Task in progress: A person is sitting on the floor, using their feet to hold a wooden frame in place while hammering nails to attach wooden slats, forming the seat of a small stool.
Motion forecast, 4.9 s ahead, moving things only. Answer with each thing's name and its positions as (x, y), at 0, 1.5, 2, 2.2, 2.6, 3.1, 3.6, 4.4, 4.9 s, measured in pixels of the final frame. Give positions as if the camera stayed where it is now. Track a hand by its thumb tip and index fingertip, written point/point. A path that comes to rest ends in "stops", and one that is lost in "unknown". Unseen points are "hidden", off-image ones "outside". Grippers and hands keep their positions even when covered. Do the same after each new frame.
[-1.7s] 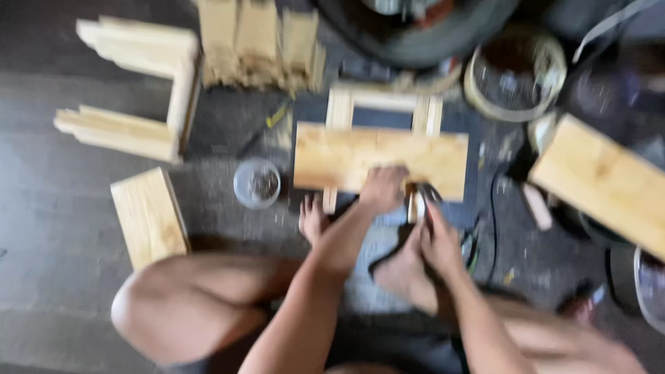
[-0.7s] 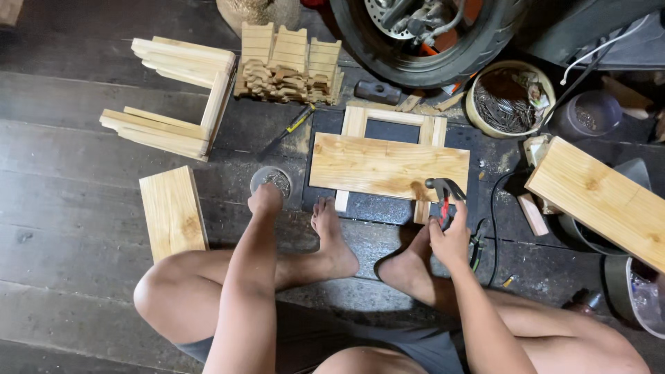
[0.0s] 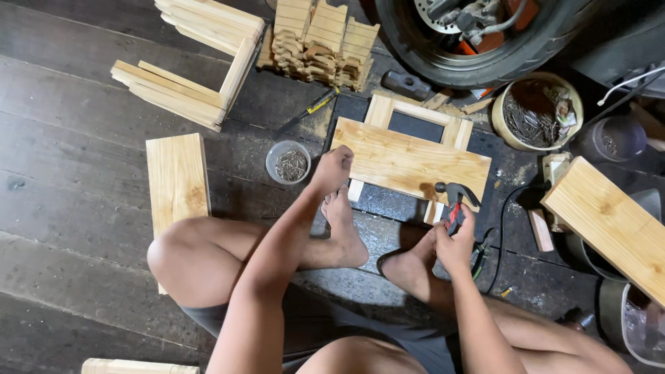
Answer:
claw hammer with red and black handle: (455, 209) (435, 217) (417, 196) (399, 188) (390, 189) (405, 192) (409, 190) (395, 185) (389, 188)
left hand: (349, 159)/(350, 156) (372, 174)/(374, 166) (372, 178)/(373, 165) (372, 178)/(369, 169) (371, 178)/(369, 168) (347, 175)/(361, 163) (351, 173)/(360, 168) (361, 182)/(358, 171) (361, 183)/(359, 169)
right hand: (439, 221)/(463, 202) (420, 233)/(440, 212) (407, 213)/(423, 188) (393, 208)/(402, 181) (387, 206)/(392, 182) (398, 213)/(408, 186) (401, 212)/(411, 185) (392, 206)/(396, 176) (387, 206)/(387, 182)

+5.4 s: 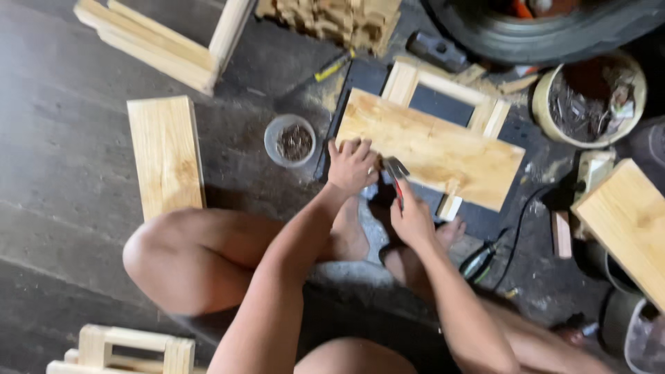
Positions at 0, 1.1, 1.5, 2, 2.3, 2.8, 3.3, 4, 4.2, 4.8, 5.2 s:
claw hammer with red and black handle: (398, 183) (407, 184) (407, 178) (411, 195) (458, 221) (480, 228) (535, 197) (564, 165) (559, 150) (524, 141) (561, 158)
left hand: (372, 170)/(371, 155) (371, 168)/(372, 154) (373, 164)/(372, 150) (374, 168)/(374, 149) (307, 129)/(304, 127) (299, 137)/(297, 138) (372, 109)/(370, 111) (453, 130)/(449, 129) (452, 130)/(450, 129) (449, 130)/(446, 128) (447, 130)/(443, 130)
right hand: (395, 201)/(396, 176) (402, 198)/(402, 204) (405, 195)/(403, 182) (404, 219)/(413, 192) (440, 244)/(461, 211) (461, 247)/(488, 219) (514, 205)/(546, 192) (542, 158)/(578, 161) (540, 153)/(573, 148) (512, 147)/(534, 136) (537, 156)/(567, 154)

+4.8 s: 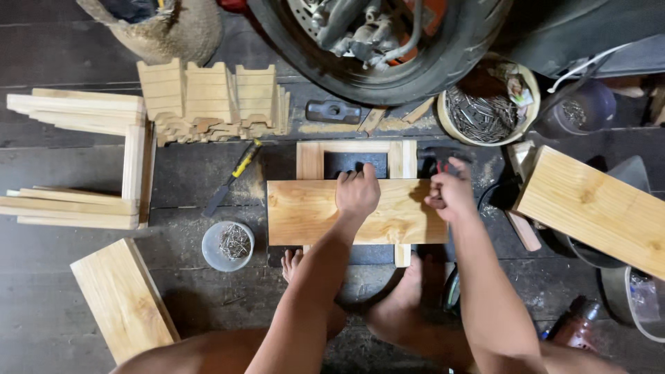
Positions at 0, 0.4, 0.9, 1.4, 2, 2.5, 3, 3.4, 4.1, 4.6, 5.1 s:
claw hammer with red and black handle: (442, 166) (481, 170) (463, 172) (441, 172) (477, 228) (476, 225) (476, 223) (476, 223) (477, 221) (467, 220) (433, 198)
small steel nail: hidden hidden hidden hidden hidden (388, 176) (393, 176) (389, 177) (391, 178) (396, 182) (402, 184)
left hand: (372, 177)/(369, 177) (371, 178)/(367, 179) (372, 178)/(368, 176) (375, 182)/(370, 179) (374, 177)/(368, 178) (385, 175)/(391, 173) (390, 180)/(390, 180) (384, 177)/(390, 174) (392, 176)/(394, 175) (398, 181)/(394, 182) (398, 180)/(398, 183)
right hand: (432, 176)/(449, 158) (460, 175)/(485, 164) (436, 184)/(444, 176) (427, 184)/(444, 164) (460, 240)/(487, 224) (458, 236)/(486, 218) (458, 234)/(485, 217) (460, 235)/(485, 218) (458, 235)/(486, 217) (453, 236)/(477, 216) (420, 224)/(432, 189)

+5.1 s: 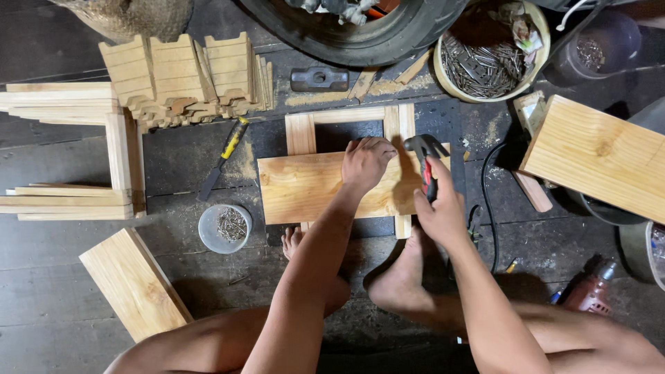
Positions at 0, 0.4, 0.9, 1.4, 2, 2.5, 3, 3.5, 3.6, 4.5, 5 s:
claw hammer with red and black handle: (427, 164) (414, 166) (414, 174) (452, 149) (454, 140) (419, 164) (412, 170) (428, 173) (408, 173) (423, 172) (421, 176)
left hand: (392, 148)/(392, 151) (388, 154)/(383, 155) (392, 157)/(389, 156) (377, 144)/(381, 126) (373, 135)/(364, 112) (371, 133)/(365, 112) (371, 134)/(365, 112) (372, 132)/(365, 109) (372, 134)/(366, 110) (365, 130)/(365, 107) (365, 137)/(365, 108)
right hand: (414, 193)/(426, 155) (407, 194)/(414, 159) (412, 200)/(414, 167) (437, 174)/(456, 135) (441, 155)/(463, 129) (421, 193)/(413, 155) (408, 199)/(403, 166) (416, 196)/(424, 166) (407, 200)/(408, 167) (416, 196)/(420, 177) (411, 196)/(411, 195)

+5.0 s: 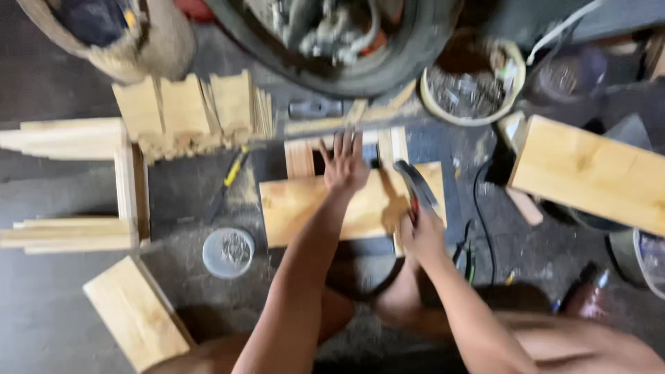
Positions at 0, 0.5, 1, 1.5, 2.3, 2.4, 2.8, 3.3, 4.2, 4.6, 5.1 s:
small steel nail: hidden hidden hidden hidden hidden hidden hidden hidden (328, 192) (314, 190) (316, 176)
left hand: (361, 161)/(359, 134) (360, 157)/(361, 131) (360, 157)/(359, 132) (242, 215)/(232, 206) (240, 239)/(241, 242) (247, 237)/(243, 234) (251, 238)/(246, 230) (241, 231)/(243, 223) (328, 194)/(329, 188) (311, 190)/(313, 183) (314, 178)/(314, 176)
right hand: (408, 215)/(408, 214) (399, 216)/(401, 197) (398, 217)/(404, 199) (411, 218)/(415, 184) (410, 216)/(420, 182) (409, 213)/(418, 180) (412, 209)/(420, 178) (410, 215)/(420, 183) (414, 212)/(424, 182) stops

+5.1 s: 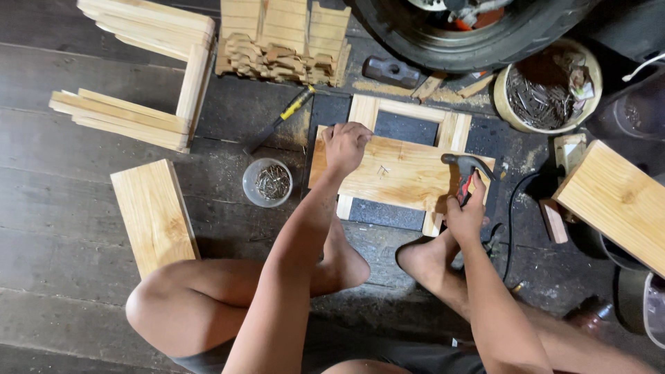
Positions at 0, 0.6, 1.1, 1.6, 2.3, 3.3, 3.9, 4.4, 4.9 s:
claw hammer with red and black handle: (467, 180) (465, 181) (464, 180) (442, 168) (391, 152) (467, 155) (454, 155) (446, 155) (443, 158)
small steel nail: (381, 169) (381, 169) (381, 169) (381, 169) hidden (379, 171) (367, 157) (365, 151) (361, 148)
left hand: (369, 137)/(369, 136) (370, 138)/(368, 135) (369, 138)/(368, 137) (372, 140)/(369, 136) (368, 143)/(365, 138) (376, 170)/(373, 169) (357, 159)/(364, 158) (361, 151)/(366, 147) (363, 151)/(366, 148)
right hand: (455, 197)/(476, 172) (451, 199)/(473, 173) (453, 197)/(475, 172) (430, 182)/(454, 153) (388, 170)/(393, 139) (453, 175)/(482, 139) (440, 174)/(467, 141) (433, 172)/(458, 142) (431, 178)/(452, 148)

